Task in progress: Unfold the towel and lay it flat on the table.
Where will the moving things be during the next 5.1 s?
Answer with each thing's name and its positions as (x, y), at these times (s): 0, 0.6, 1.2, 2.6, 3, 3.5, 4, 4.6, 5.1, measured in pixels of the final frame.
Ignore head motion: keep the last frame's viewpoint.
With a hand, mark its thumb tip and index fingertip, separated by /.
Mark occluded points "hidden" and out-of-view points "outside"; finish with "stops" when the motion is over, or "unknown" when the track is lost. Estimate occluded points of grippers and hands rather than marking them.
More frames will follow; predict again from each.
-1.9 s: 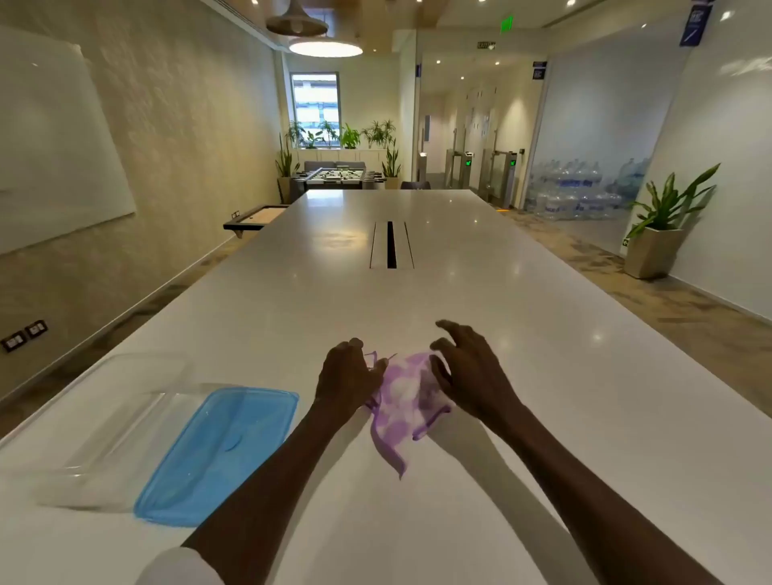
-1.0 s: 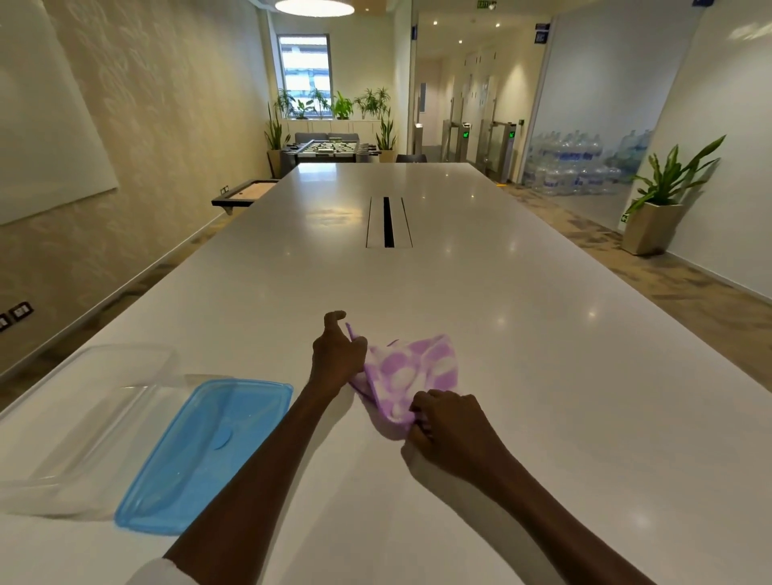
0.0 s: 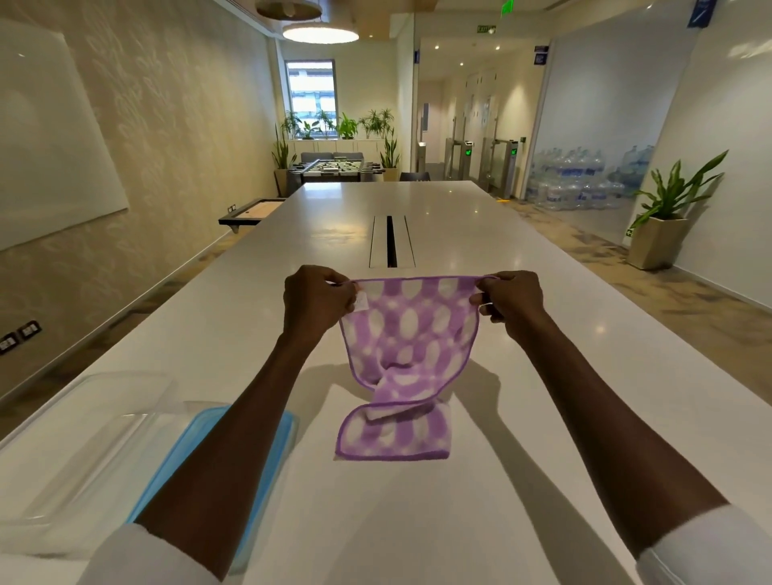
purple and white patterned towel: (404, 365) (407, 384) (403, 378) (417, 401) (414, 406) (409, 427) (403, 428) stops
left hand: (354, 282)/(347, 285) (370, 326)/(357, 307) (388, 381)/(371, 388) (349, 373)/(338, 379) (395, 425)/(381, 410) (423, 531)/(415, 495) (405, 468)/(387, 414) (392, 386)/(386, 357) (383, 376)/(375, 356)
right hand: (484, 286)/(477, 290) (427, 331)/(441, 295) (387, 393)/(408, 407) (500, 430)/(509, 437) (480, 483)/(472, 397) (496, 534)/(486, 531) (422, 494)/(424, 438) (400, 396)/(403, 359) (398, 382)/(410, 356)

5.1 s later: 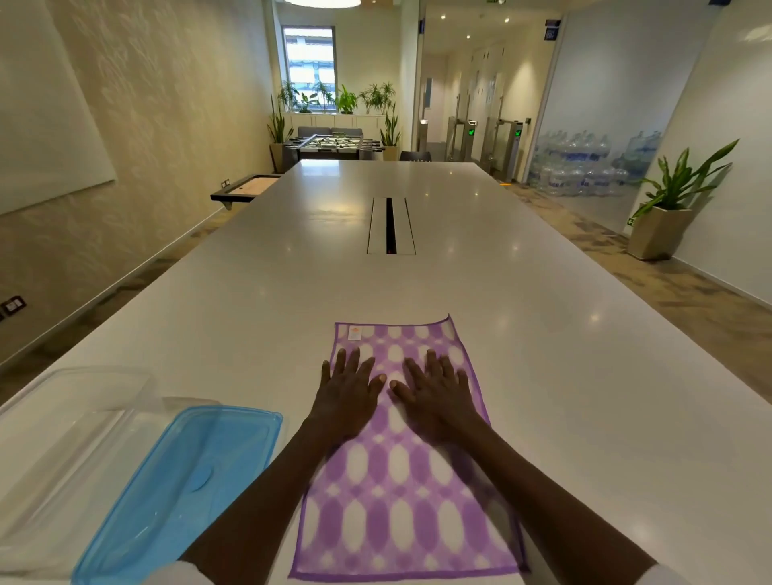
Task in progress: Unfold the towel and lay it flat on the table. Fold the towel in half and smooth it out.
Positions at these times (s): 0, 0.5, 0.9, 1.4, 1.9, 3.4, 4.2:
purple and white patterned towel: (398, 432) (402, 432) (404, 428) (406, 423) (406, 423) (422, 467) (407, 410)
left hand: (380, 376)/(371, 353) (381, 362)/(361, 338) (382, 358)/(361, 332) (414, 424)/(409, 390) (423, 459)/(424, 449) (327, 503)/(329, 500) (331, 345)/(341, 352)
right hand: (396, 383)/(409, 354) (402, 360)/(426, 333) (406, 357)/(432, 326) (427, 481)/(439, 479) (443, 559)/(443, 548) (561, 533)/(543, 532) (480, 348)/(474, 357)

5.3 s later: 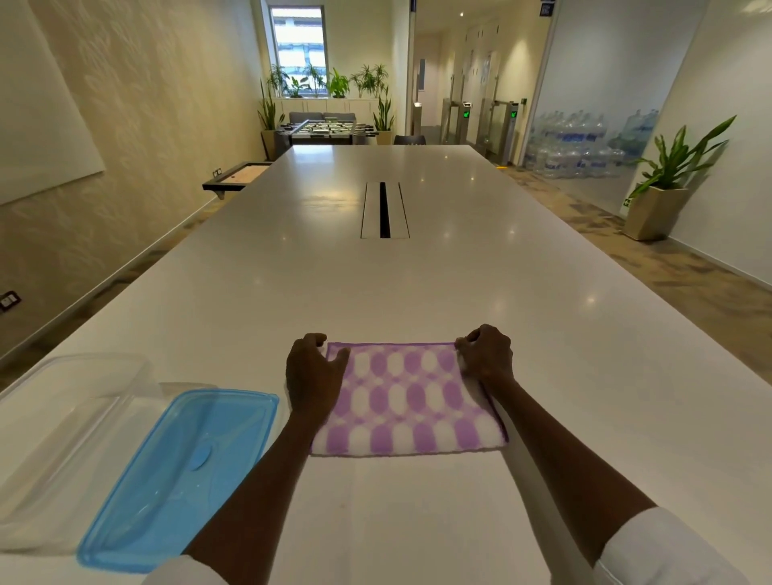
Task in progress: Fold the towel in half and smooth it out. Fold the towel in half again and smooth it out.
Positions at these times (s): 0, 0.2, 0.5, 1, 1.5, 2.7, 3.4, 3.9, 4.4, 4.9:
purple and white patterned towel: (405, 398) (409, 399) (414, 404) (414, 404) (414, 404) (400, 423) (383, 407) (384, 411) (377, 421) (377, 421)
left hand: (344, 348)/(325, 339) (353, 354)/(347, 338) (374, 376)/(360, 354) (392, 385)/(375, 357) (421, 413)/(398, 370) (418, 341)/(432, 367) (353, 352)/(351, 344) (349, 359)/(343, 350) (362, 347)/(379, 336) (401, 371)/(407, 352)
right hand: (461, 339)/(470, 342) (457, 342)/(477, 335) (465, 388)/(493, 360) (467, 397)/(480, 372) (444, 426)/(466, 391) (429, 411)/(424, 403) (346, 481)/(352, 458) (343, 490)/(349, 479) (364, 412)/(375, 385) (336, 452)/(385, 387)

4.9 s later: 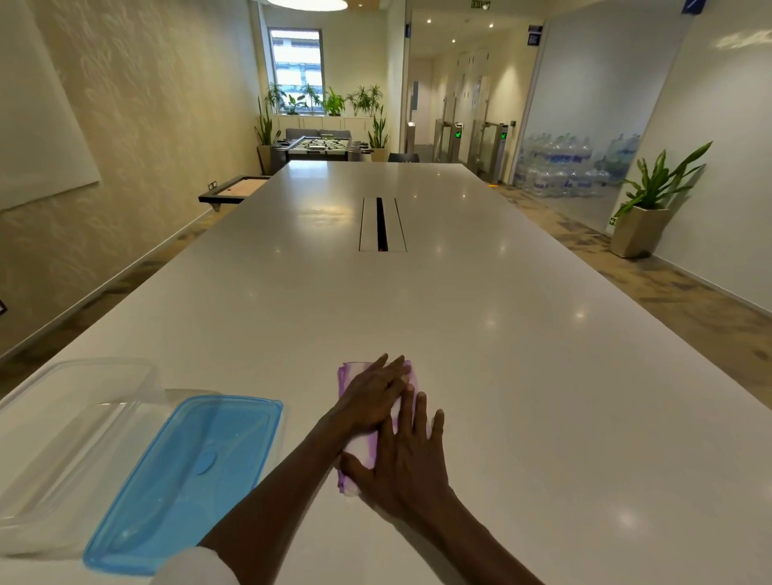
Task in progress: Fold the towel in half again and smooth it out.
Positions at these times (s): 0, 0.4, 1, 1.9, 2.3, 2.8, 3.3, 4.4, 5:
purple and white patterned towel: (379, 425) (379, 425) (379, 425) (382, 430) (386, 437) (395, 432) (395, 428) stops
left hand: (402, 377)/(407, 360) (410, 384)/(410, 361) (408, 389)/(407, 358) (404, 430)/(412, 400) (392, 413)/(399, 424) (377, 411)/(387, 421) (356, 390)/(352, 407) (355, 392)/(353, 396) (356, 385)/(351, 394)
right hand: (340, 456)/(386, 393) (348, 455)/(396, 397) (371, 480)/(398, 415) (422, 480)/(407, 461) (425, 453)/(415, 447) (427, 397)/(423, 409) (429, 389)/(430, 406) (424, 390)/(429, 409) (427, 388)/(433, 402)

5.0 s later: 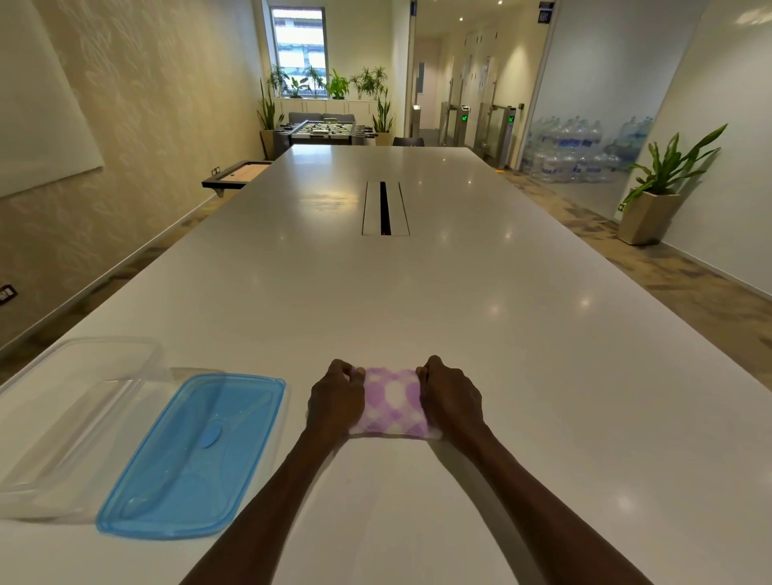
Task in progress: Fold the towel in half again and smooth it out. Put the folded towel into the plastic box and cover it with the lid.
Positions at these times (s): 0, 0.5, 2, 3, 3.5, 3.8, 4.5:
purple and white patterned towel: (392, 402) (395, 403) (395, 416) (394, 407) (395, 404) (375, 388) (159, 354)
left hand: (357, 365)/(353, 374) (363, 368)/(342, 367) (398, 382)/(377, 343) (384, 396)/(352, 387) (384, 384)/(367, 382) (360, 361)/(354, 362) (139, 328)/(142, 339)
right hand: (428, 368)/(433, 382) (428, 370)/(430, 379) (408, 390)/(403, 391) (416, 397)/(435, 411) (414, 382)/(424, 390) (392, 382)/(393, 378) (186, 352)/(202, 351)

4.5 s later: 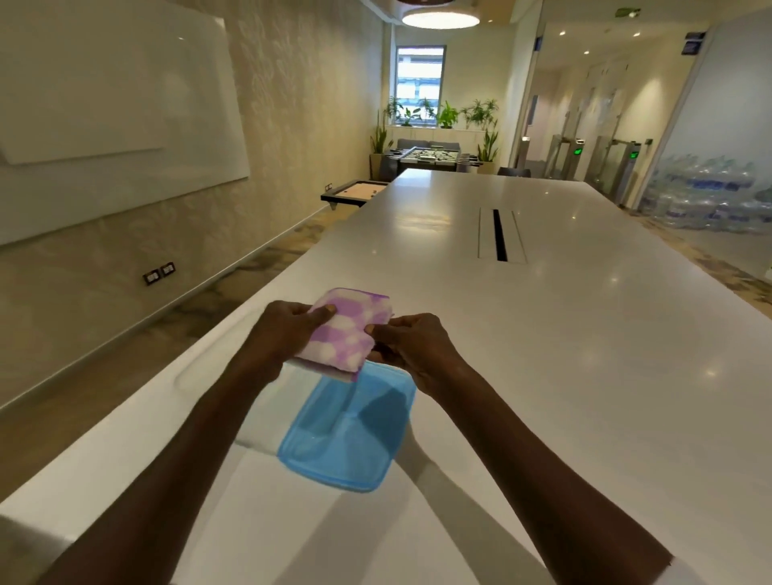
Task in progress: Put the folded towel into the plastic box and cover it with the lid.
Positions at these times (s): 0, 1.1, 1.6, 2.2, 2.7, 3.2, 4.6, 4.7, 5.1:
purple and white patterned towel: (344, 330) (240, 366) (249, 381) (249, 375) (257, 376) stops
blue plastic lid: (352, 421) (352, 421) (352, 421) (352, 421) (352, 421) (352, 421) (424, 331) (423, 331) (415, 339)
left hand: (333, 307)/(327, 317) (225, 333)/(232, 327) (226, 332)/(234, 326) (228, 336)/(234, 326) (252, 317)/(251, 308) (357, 345)/(356, 334) (366, 324)/(388, 331) (365, 326)/(392, 330) (371, 325)/(375, 331)
right hand: (368, 333)/(373, 335) (272, 340)/(278, 337) (244, 367)/(250, 351) (253, 397)/(243, 383) (301, 307)/(297, 313) (401, 369)/(419, 364) (469, 328)/(465, 316) (470, 335)/(462, 320) (462, 347)/(459, 331)

